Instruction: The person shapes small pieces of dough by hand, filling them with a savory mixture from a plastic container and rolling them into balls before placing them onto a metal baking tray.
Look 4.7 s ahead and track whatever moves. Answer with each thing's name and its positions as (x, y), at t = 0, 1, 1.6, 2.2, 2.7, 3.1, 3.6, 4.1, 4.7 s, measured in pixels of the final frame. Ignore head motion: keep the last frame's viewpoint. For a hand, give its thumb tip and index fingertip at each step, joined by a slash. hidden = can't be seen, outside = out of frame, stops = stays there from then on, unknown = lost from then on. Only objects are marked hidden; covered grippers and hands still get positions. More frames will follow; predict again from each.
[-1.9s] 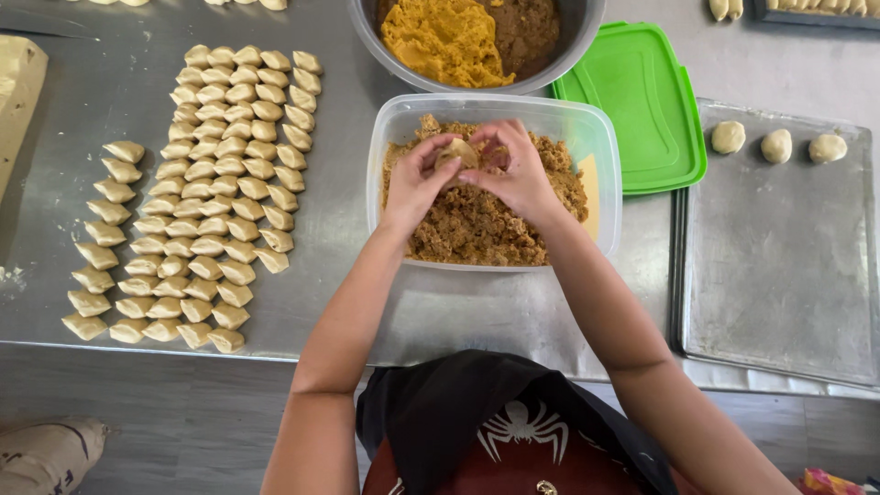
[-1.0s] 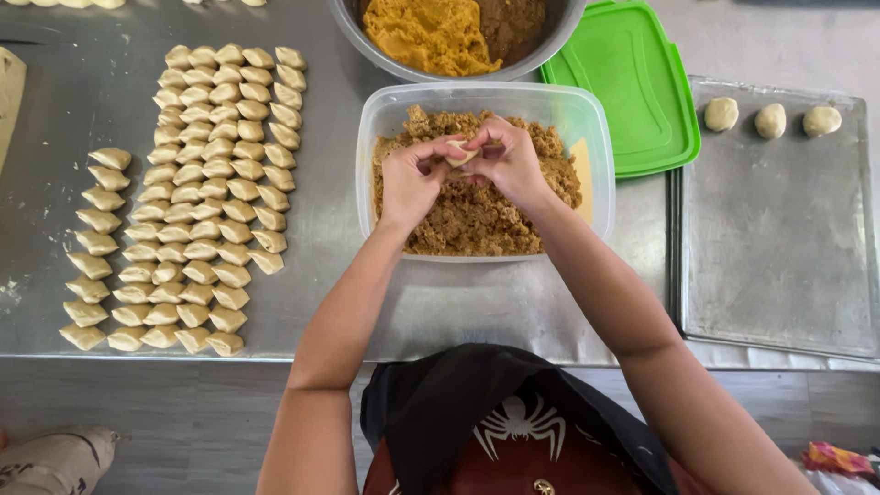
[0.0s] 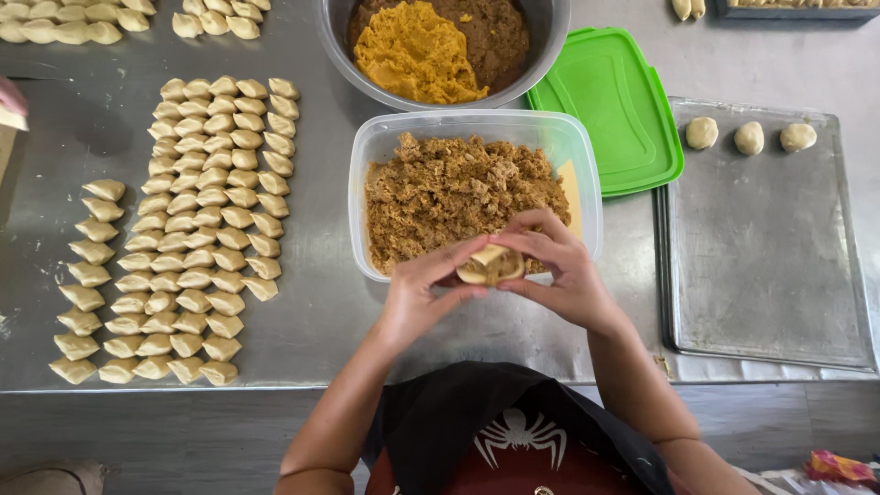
pale dough piece with filling: (491, 265) (480, 319) (482, 319) (476, 318) (487, 318) (486, 322) (483, 311) stops
left hand: (486, 289)/(482, 239) (472, 324)/(479, 312) (486, 323)/(474, 313) (478, 320)/(475, 306) (492, 330)/(494, 301) (488, 322)/(486, 303) (480, 324)/(479, 317) (483, 322)/(480, 310) (483, 322)/(486, 304)
right hand: (498, 288)/(490, 237) (485, 325)/(482, 314) (480, 340)/(477, 317) (485, 321)/(477, 317) (497, 318)/(494, 306) (488, 316)/(486, 313) (486, 327)/(485, 325) (489, 318)/(485, 312) (493, 317)/(486, 309)

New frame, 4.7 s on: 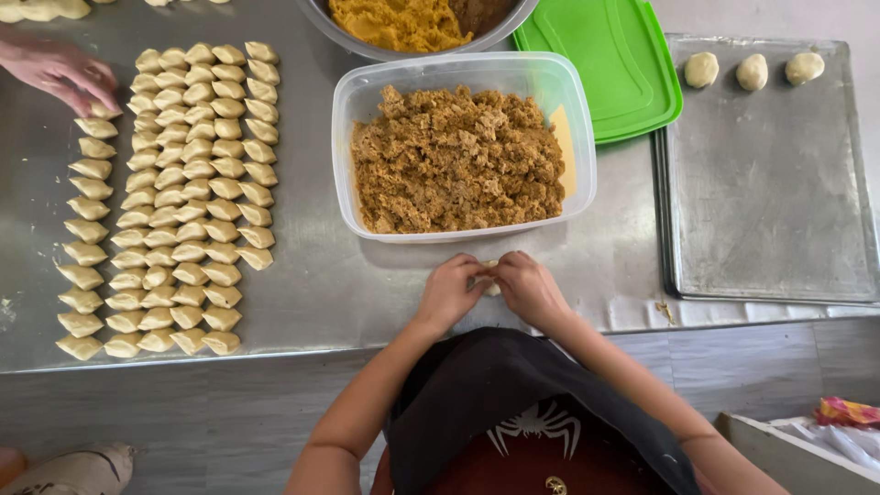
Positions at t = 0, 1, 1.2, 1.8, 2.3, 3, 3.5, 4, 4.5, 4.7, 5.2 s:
pale dough piece with filling: (490, 278) (485, 287) (489, 288) (672, 267) (870, 173) (799, 136) (802, 129) (789, 133) (805, 138) stops
left hand: (487, 288)/(489, 269) (491, 304)/(491, 267) (494, 307)/(492, 264) (646, 264)/(649, 231) (683, 244)/(691, 225) (677, 217)/(684, 208) (665, 220)/(674, 212) (629, 242)/(639, 231) (505, 281)/(511, 270) (371, 290)/(368, 274) (296, 261)/(260, 254)
right hand: (496, 281)/(489, 273) (489, 302)/(485, 293) (494, 302)/(488, 290) (654, 286)/(658, 247) (865, 183)/outside (805, 132)/(816, 139) (769, 156)/(807, 125) (748, 151)/(795, 126) (627, 210)/(635, 193) (530, 276)/(525, 270) (469, 281)/(454, 279)

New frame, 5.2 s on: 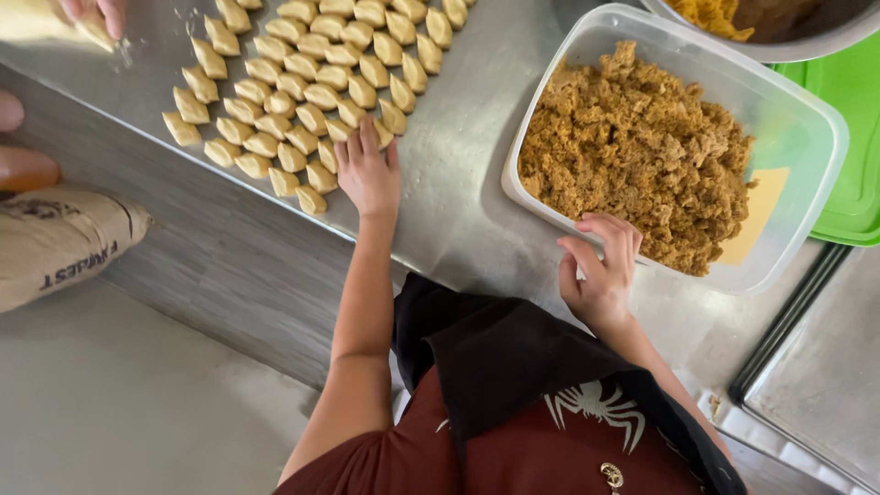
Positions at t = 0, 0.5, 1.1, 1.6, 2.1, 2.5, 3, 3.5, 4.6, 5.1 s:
pale dough piece: (380, 135) (360, 149) (590, 234) (623, 192) (605, 43) (594, 27) (607, 25) (614, 67) (637, 77) (637, 89)
clump of brown filling: hidden hidden hidden hidden hidden hidden hidden (668, 88) (644, 73) (633, 87)
left hand: (393, 142)/(365, 117) (367, 152)/(352, 137) (580, 255)/(589, 215) (618, 190)/(604, 167) (616, 40)/(602, 34) (601, 21)/(584, 20) (608, 37)/(602, 2) (607, 81)/(616, 45) (630, 75)/(639, 53) (628, 88)/(636, 62)
right hand: (573, 254)/(564, 245) (573, 251)/(562, 244) (585, 247)/(602, 207) (625, 189)/(632, 187) (589, 122)/(605, 78) (594, 124)/(596, 90) (617, 152)/(618, 104) (663, 104)/(670, 70) (679, 71)/(648, 54) (659, 93)/(673, 79)

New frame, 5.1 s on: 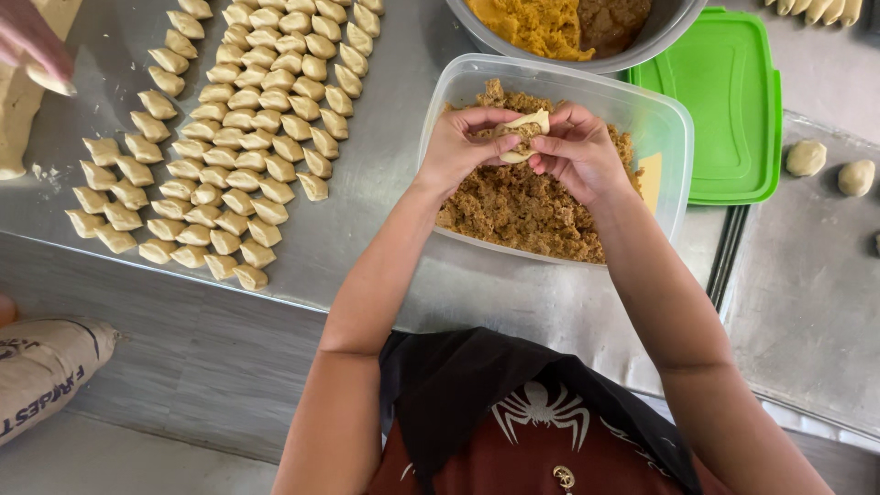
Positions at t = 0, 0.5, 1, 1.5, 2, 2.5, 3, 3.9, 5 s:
pale dough piece: (523, 138) (526, 129) (548, 235) (548, 293) (526, 296) (542, 296) (545, 296) (545, 303) (788, 237)
clump of brown filling: (520, 136) (531, 178) (547, 235) hidden hidden hidden hidden hidden hidden
left hand: (514, 138)/(518, 115) (512, 132)/(516, 115) (536, 260)/(543, 208) (538, 299)/(540, 292) (533, 300)/(538, 284) (537, 303)/(536, 287) (540, 306)/(542, 298) (541, 307)/(537, 299) (590, 321)/(606, 317)
right hand: (542, 138)/(550, 125) (529, 137)/(543, 128) (559, 262)/(577, 213) (556, 304)/(556, 304) (536, 330)/(534, 299) (546, 302)/(544, 294) (553, 303)/(553, 297) (559, 305)/(557, 298) (802, 234)/(820, 243)

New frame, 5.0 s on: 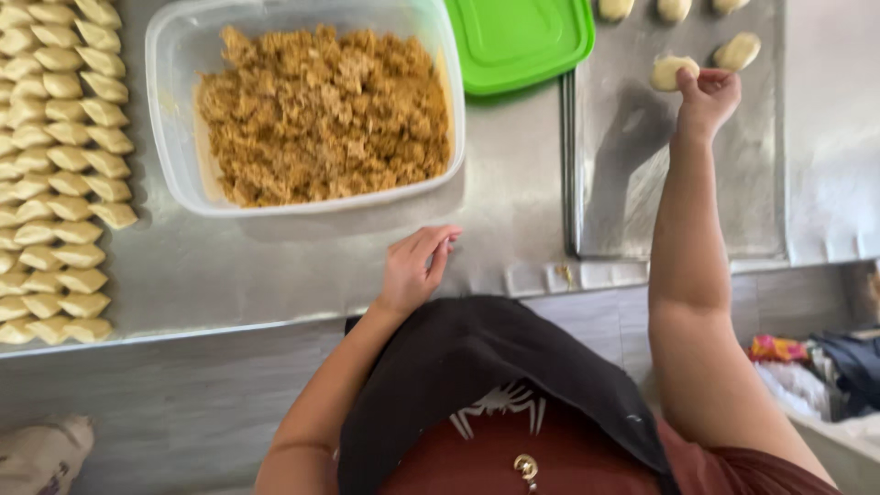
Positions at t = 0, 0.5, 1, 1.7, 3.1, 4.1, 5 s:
pale dough piece: (672, 73) (679, 54) stops
pale dough piece: (114, 214) (114, 214) (114, 214) (153, 252) (188, 61) (211, 62) (256, 80)
clump of brown filling: hidden hidden hidden hidden hidden (298, 82) (302, 65)
left hand: (446, 239)/(456, 229) (432, 231)/(443, 219) (180, 258)/(167, 249) (153, 251)/(137, 237) (171, 62)/(161, 55) (178, 48)/(183, 50) (248, 79)/(238, 74)
right hand: (683, 64)/(705, 66) (700, 43)/(723, 50) (472, 197)/(476, 199) (274, 280)/(260, 264) (237, 100)/(223, 74) (287, 103)/(280, 69) (304, 68)/(280, 46)

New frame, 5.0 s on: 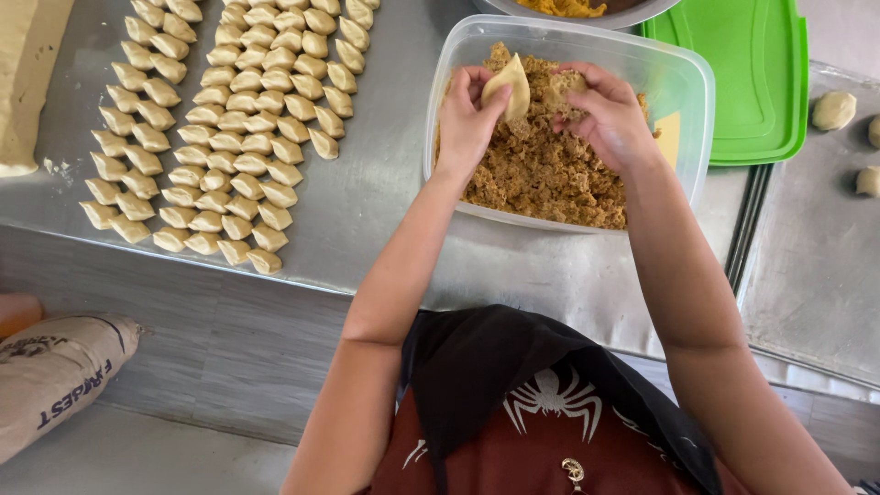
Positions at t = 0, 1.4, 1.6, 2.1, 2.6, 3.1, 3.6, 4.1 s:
pale dough piece: (509, 89) (511, 115) (506, 111) (503, 112) (505, 111) (524, 125) (528, 130) (527, 133)
clump of brown filling: (564, 91) (561, 108) (548, 133) (550, 132) (552, 116) (533, 130) (527, 127) (524, 131)
left hand: (506, 87)/(493, 79) (510, 112)/(505, 91) (505, 113)/(498, 92) (500, 110)/(495, 90) (498, 110)/(491, 88) (526, 118)/(528, 97) (537, 127)/(537, 101) (533, 125)/(533, 101)
right hand: (572, 95)/(556, 70) (575, 101)/(578, 87) (592, 99)/(590, 79) (561, 111)/(560, 96) (557, 121)/(556, 107) (546, 129)/(550, 120) (540, 130)/(541, 104) (549, 131)/(548, 110)

